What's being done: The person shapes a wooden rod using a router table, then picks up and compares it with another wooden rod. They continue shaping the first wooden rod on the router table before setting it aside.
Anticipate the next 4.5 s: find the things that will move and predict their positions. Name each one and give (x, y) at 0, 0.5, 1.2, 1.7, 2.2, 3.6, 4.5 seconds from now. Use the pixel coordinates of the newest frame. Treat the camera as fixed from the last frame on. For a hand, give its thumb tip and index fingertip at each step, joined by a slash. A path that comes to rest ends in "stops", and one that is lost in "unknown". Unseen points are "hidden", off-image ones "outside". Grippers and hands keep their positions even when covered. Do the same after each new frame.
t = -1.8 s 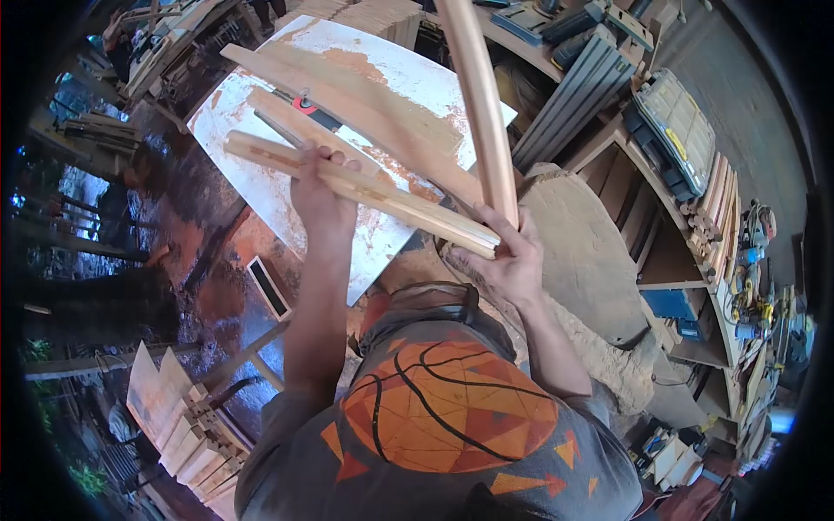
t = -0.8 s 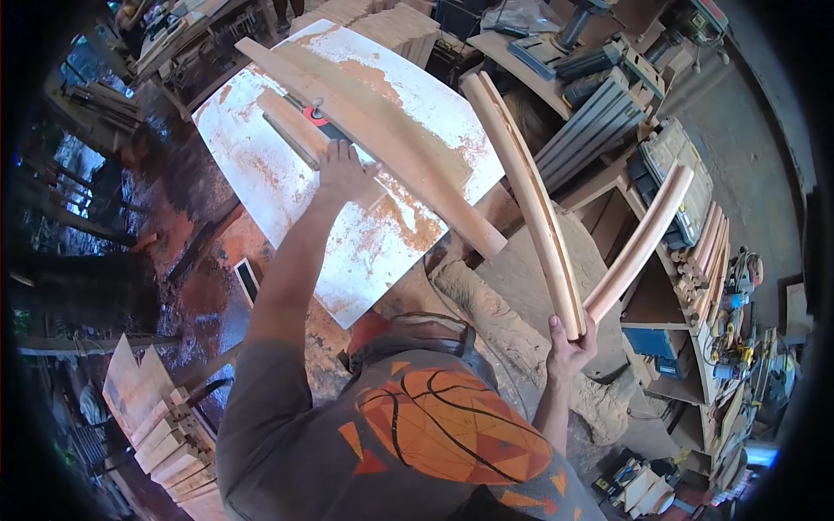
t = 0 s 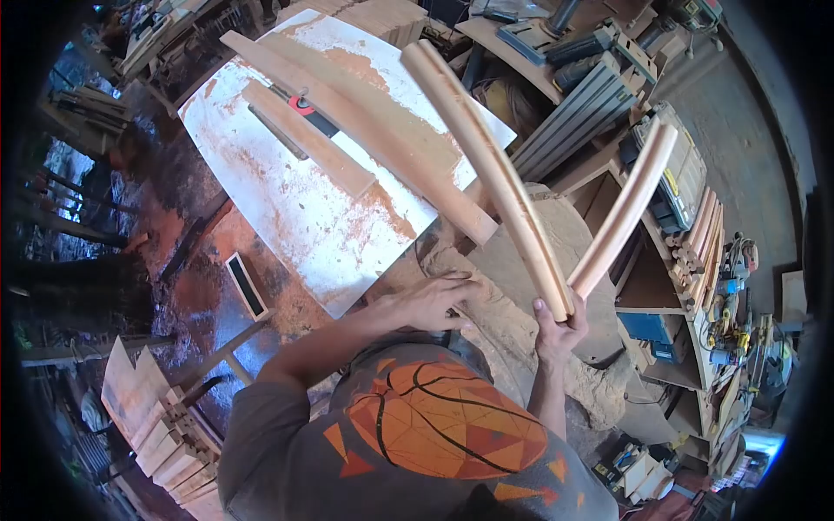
grooved wooden rod: (502, 176) (413, 189) (395, 179) (384, 174) (386, 176) hidden (326, 126)
rounded wooden rod: (629, 211) (504, 165) (480, 152) (489, 184) (531, 286) (461, 225) (430, 196)
left hand: (466, 323)/(482, 285) (431, 213)/(383, 172) (426, 208)/(377, 173) (414, 203)/(365, 163) (412, 201)/(361, 159) unknown
right hand: (537, 301)/(558, 285) (468, 256)/(485, 239) (451, 246)/(472, 220) (519, 278)/(523, 254) (585, 340)/(581, 316) (529, 294)/(516, 257) (499, 262)/(482, 224)

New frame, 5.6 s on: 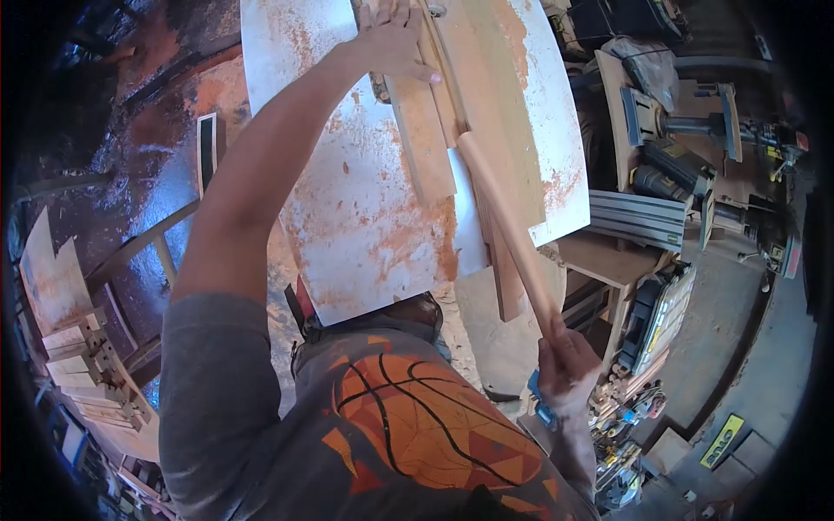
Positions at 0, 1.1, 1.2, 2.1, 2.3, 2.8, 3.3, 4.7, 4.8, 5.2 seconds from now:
grooved wooden rod: (437, 55) (421, 24) (419, 20) outside outside outside outside outside outside (669, 401)
rounded wooden rod: (513, 234) (520, 189) (518, 182) (505, 117) (499, 97) (479, 47) outside (552, 168) (567, 234) (593, 353)
left hand: (426, 78)/(412, 7) (419, 51)/outside unknown
right hand: (550, 343)/(559, 312) (557, 313)/(566, 274) (557, 308)/(566, 264) (546, 240)/(552, 187) (542, 221)/(547, 169) (526, 154)/(526, 104) (461, 44)/(468, 11) (531, 313)/(559, 292) (532, 358)/(560, 339) (531, 422)/(553, 409)

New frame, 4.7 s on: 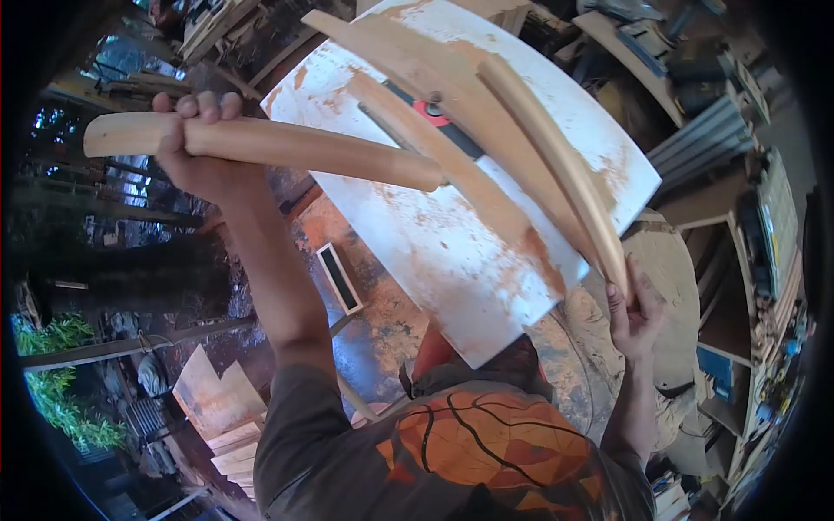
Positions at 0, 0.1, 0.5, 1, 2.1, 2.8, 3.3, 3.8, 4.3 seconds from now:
grooved wooden rod: (276, 143) (317, 165) (621, 287) (670, 306) (577, 256) (549, 230) (543, 222) (541, 220) (522, 199)
rounded wooden rod: (567, 165) (607, 207) (701, 297) (698, 302) (705, 304) (650, 344) (652, 357) (651, 352) (645, 336)
left hand: (171, 131)/(166, 101) (198, 143)/(194, 96) (670, 283)/(636, 129) (696, 267)/(705, 225) (598, 300)/(617, 288) (565, 254)/(516, 191) (557, 244)/(509, 186) (554, 241)/(506, 187) (546, 237)/(489, 171)
right hand: (614, 287)/(628, 257) (635, 326)/(652, 298) (672, 392)/(691, 371) (672, 393)/(690, 374) (674, 388)/(692, 371) (667, 416)/(678, 399) (680, 421)/(686, 401) (680, 416)/(686, 396) (677, 404)/(681, 383)

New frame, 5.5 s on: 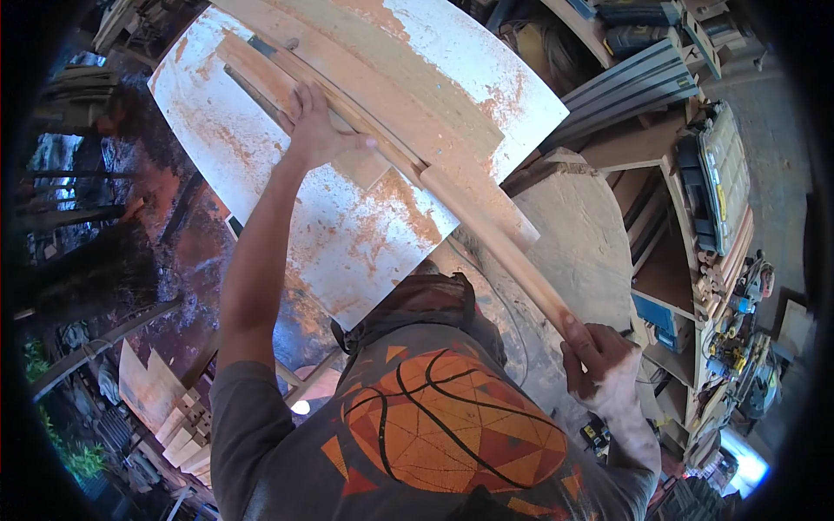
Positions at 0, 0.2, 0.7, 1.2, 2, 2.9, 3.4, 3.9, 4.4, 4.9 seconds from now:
grooved wooden rod: (347, 110) (342, 106) hidden hidden (308, 76) (291, 62) (281, 54) (272, 48) (263, 43) (261, 38)
rounded wooden rod: (500, 247) (493, 241) (482, 230) (466, 213) (430, 171) (387, 133) (363, 115) (340, 99) (318, 84) (299, 73)
right hand: (571, 349)/(570, 312) (569, 347)/(565, 309) (560, 337)/(556, 300) (548, 322)/(542, 282) (523, 281)/(510, 233) (481, 229)/(455, 179) (451, 203)/(431, 154) (419, 178)/(401, 128) (392, 152)/(373, 105) (369, 124)/(341, 86)

